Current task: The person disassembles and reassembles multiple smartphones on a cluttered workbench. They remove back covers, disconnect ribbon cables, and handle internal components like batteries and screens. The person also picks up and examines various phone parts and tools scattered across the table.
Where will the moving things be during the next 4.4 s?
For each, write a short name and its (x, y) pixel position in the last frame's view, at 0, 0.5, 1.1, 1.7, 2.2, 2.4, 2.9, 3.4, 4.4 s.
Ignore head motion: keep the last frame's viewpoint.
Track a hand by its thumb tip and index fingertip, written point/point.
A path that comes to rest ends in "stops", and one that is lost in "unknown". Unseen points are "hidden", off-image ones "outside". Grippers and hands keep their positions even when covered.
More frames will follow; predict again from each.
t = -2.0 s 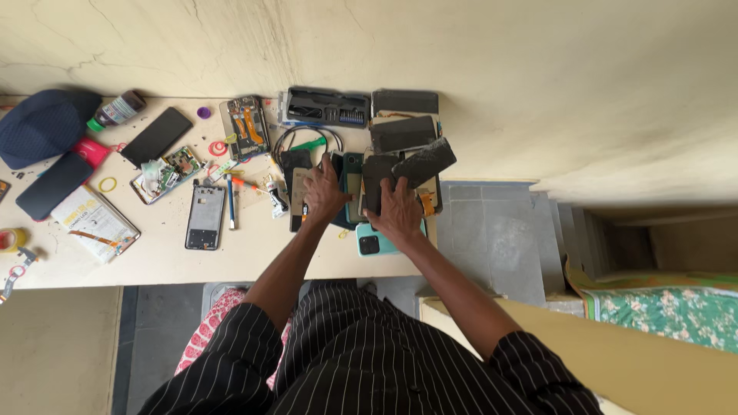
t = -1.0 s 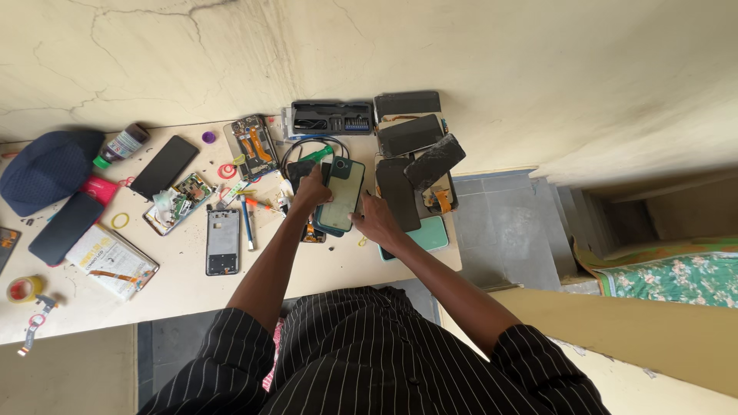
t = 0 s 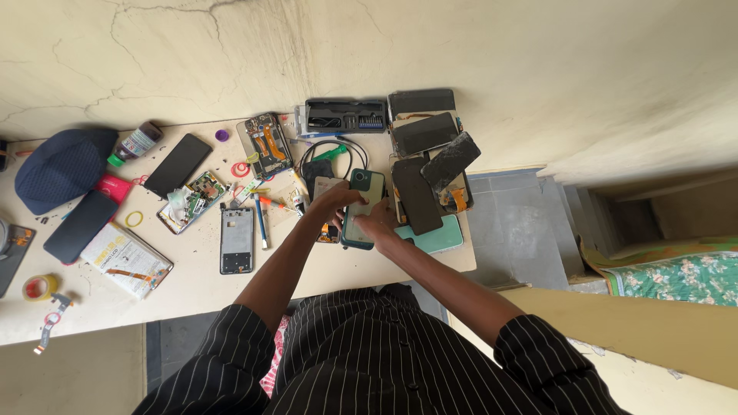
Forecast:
green phone in dark-edged case: (363, 206) (366, 212) (360, 201) (356, 192) stops
turquoise phone: (434, 236) (434, 236) (434, 236) (449, 235) (445, 241) (443, 245) (418, 267) (363, 261) (326, 242)
left hand: (365, 202)/(355, 192) (366, 207)/(355, 175) (366, 176)/(351, 158) (427, 244)/(412, 235) (413, 240)/(401, 230) (422, 248)/(406, 237) (415, 271)/(382, 249) (349, 264)/(325, 255) (413, 210)/(410, 195)
right hand: (353, 220)/(382, 204) (357, 227)/(388, 203) (366, 209)/(373, 192) (476, 235)/(482, 230) (466, 240)/(476, 235) (461, 248)/(471, 244) (440, 269)/(453, 256) (389, 267)/(399, 253) (430, 224)/(432, 208)

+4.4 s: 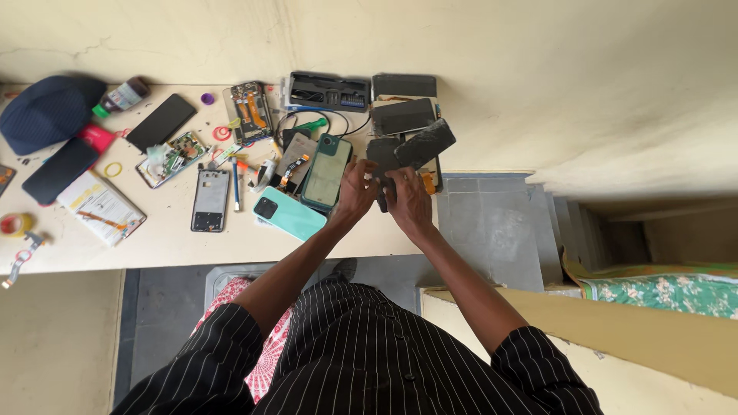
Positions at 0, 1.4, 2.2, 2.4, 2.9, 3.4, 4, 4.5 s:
black screen with silver back and orange ribbon: (385, 171) (397, 157) (381, 172) stops
black screen panel: hidden (380, 181) (383, 153) (380, 149) (402, 150) (423, 184) (392, 206) (392, 206)
left hand: (374, 180)/(372, 165) (384, 134)/(384, 144) (369, 164)/(367, 157) (368, 162)/(369, 157) (372, 161)/(367, 149) (381, 172)/(377, 143) (383, 171)/(375, 141) (383, 161)/(373, 159)
right hand: (385, 192)/(389, 176) (424, 182)/(410, 177) (376, 187)/(403, 168) (366, 185)/(397, 157) (414, 165)/(412, 152) (452, 185)/(439, 184) (432, 194)/(432, 191) (383, 184)/(392, 188)

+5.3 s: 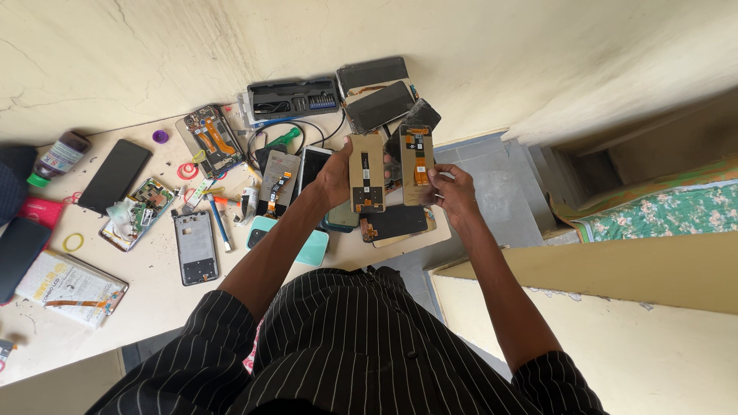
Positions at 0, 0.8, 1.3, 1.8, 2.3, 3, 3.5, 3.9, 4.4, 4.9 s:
green phone in dark-edged case: (341, 212) (341, 212) (373, 188) (381, 188) (363, 170) (364, 160) (357, 167) stops
white-framed screen panel: (314, 171) (314, 171) (325, 177) (326, 183) hidden hidden hidden hidden hidden hidden
tan-backed screen with wide orange ribbon: (416, 166) (412, 214) (403, 218) (405, 223) (412, 222) stops
cracked black screen with tan back: (420, 119) (420, 119) (420, 119) (420, 119) (420, 119) (420, 119) (434, 131) (442, 146) (424, 163) (431, 178)
grey-backed screen with orange and white ribbon: (278, 182) (278, 182) (278, 182) (278, 182) (291, 187) (300, 182) (309, 175) stops
left hand: (347, 138)/(381, 145) (348, 172)/(358, 179) (376, 208)/(366, 192) (367, 207)/(356, 160) (361, 183)/(328, 146) (366, 182)/(331, 124) (413, 152)/(409, 151) (411, 131)/(422, 150) (410, 167)/(399, 157) (401, 178)/(403, 169)
right hand: (431, 172)/(430, 172) (427, 214)/(422, 200) (424, 210)/(421, 200) (424, 214)/(419, 206) (420, 210)/(414, 201) (441, 158)/(441, 156) (449, 117)/(457, 113) (456, 145)/(453, 140) (444, 162)/(438, 155) (434, 182)/(427, 169)

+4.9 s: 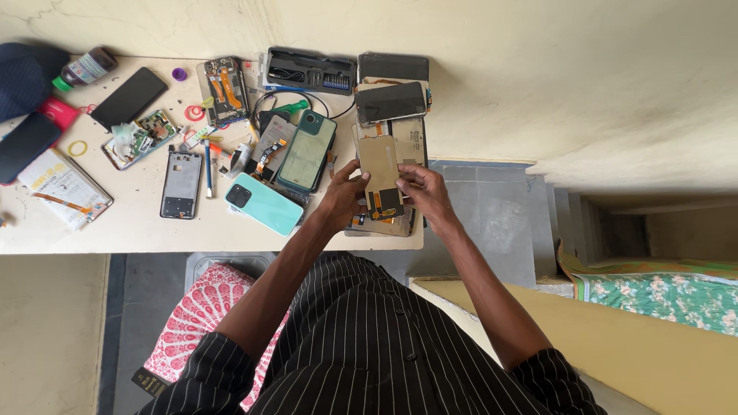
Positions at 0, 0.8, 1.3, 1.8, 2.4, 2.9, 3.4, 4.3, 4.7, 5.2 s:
cracked black screen with tan back: (381, 176) (382, 211) stops
screen with printed tan back and bent orange ribbon: (373, 158) (373, 158) (373, 158) (380, 155) (376, 151) (371, 160) (376, 167) (381, 145) (371, 141) (362, 152)
left hand: (368, 173)/(374, 165) (370, 169)/(362, 158) (367, 177)/(359, 159) (358, 168)/(362, 159) (349, 150)/(360, 145) (368, 124)/(364, 134) (383, 127)/(378, 134) (346, 96)/(399, 102) (341, 98)/(397, 107) (353, 118)/(363, 131)
right hand: (400, 185)/(398, 171) (428, 169)/(429, 164) (417, 171)/(415, 166) (407, 171)/(408, 163) (371, 240)/(377, 188) (370, 235)/(373, 195) (418, 160)/(388, 169) (402, 159)/(410, 135) (402, 153)/(405, 142) (373, 158)/(372, 149)

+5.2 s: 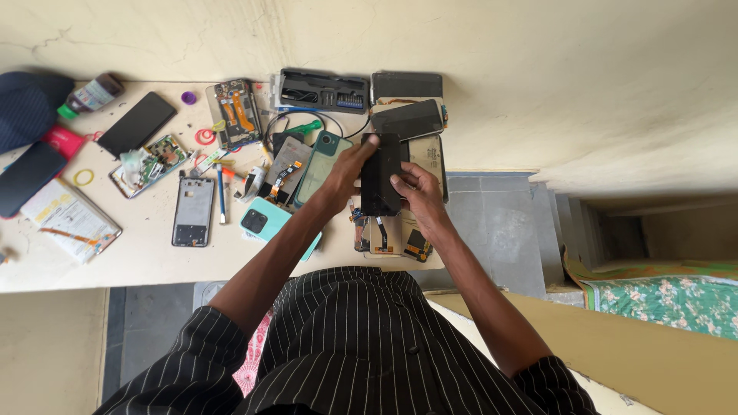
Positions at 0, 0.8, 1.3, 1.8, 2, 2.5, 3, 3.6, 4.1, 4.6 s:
screen with printed tan back and bent orange ribbon: (381, 174) (295, 221) stops
screen with long curved black ribbon: (384, 233) (384, 233) (384, 233) (395, 213) (402, 211) (391, 237) (390, 246) (403, 242) stops
left hand: (370, 140)/(378, 151) (307, 166)/(304, 170) (374, 193)/(370, 180) (379, 192)/(378, 185) (381, 195)/(381, 186) (371, 221)/(377, 190) (363, 240)/(359, 209) (373, 251)/(374, 224) stops
right hand: (392, 180)/(389, 169) (321, 214)/(318, 201) (411, 210)/(410, 204) (383, 241)/(409, 207) (395, 242)/(419, 214) (394, 259)/(395, 214) (401, 263)/(388, 224) (420, 259)/(408, 219) (428, 257)/(413, 221) (429, 253)/(420, 223)

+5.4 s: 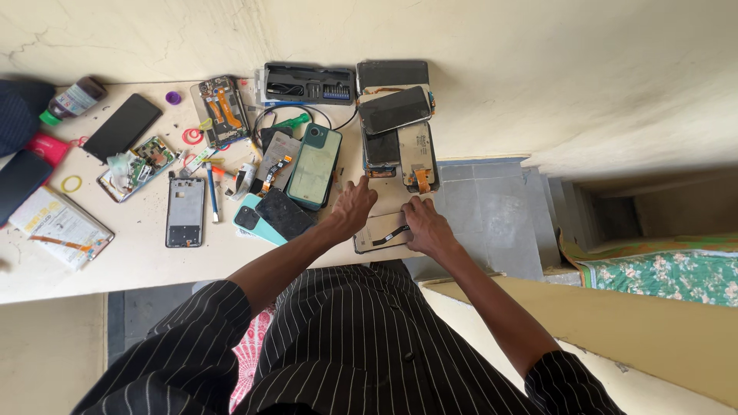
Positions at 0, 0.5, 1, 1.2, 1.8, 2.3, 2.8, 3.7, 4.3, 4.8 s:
black screen with yellow back: (394, 110) (394, 110) (394, 110) (394, 110) (394, 110) (394, 110) (394, 110) (403, 104) (401, 124) outside
left hand: (360, 206)/(367, 202) (226, 156)/(229, 150) (344, 155)/(342, 147) (391, 155)/(391, 158) (406, 161)/(405, 152) (413, 173)/(408, 166) (410, 174)/(407, 173) (399, 114)/(402, 92) (412, 87)/(419, 102) outside
right hand: (413, 244)/(408, 211) (396, 233)/(393, 213) (369, 194)/(370, 186) (395, 170)/(395, 167) (447, 159)/(452, 153) (444, 171)/(444, 160) (438, 182)/(441, 169) (443, 170)/(442, 166) (450, 115)/(451, 107) outside

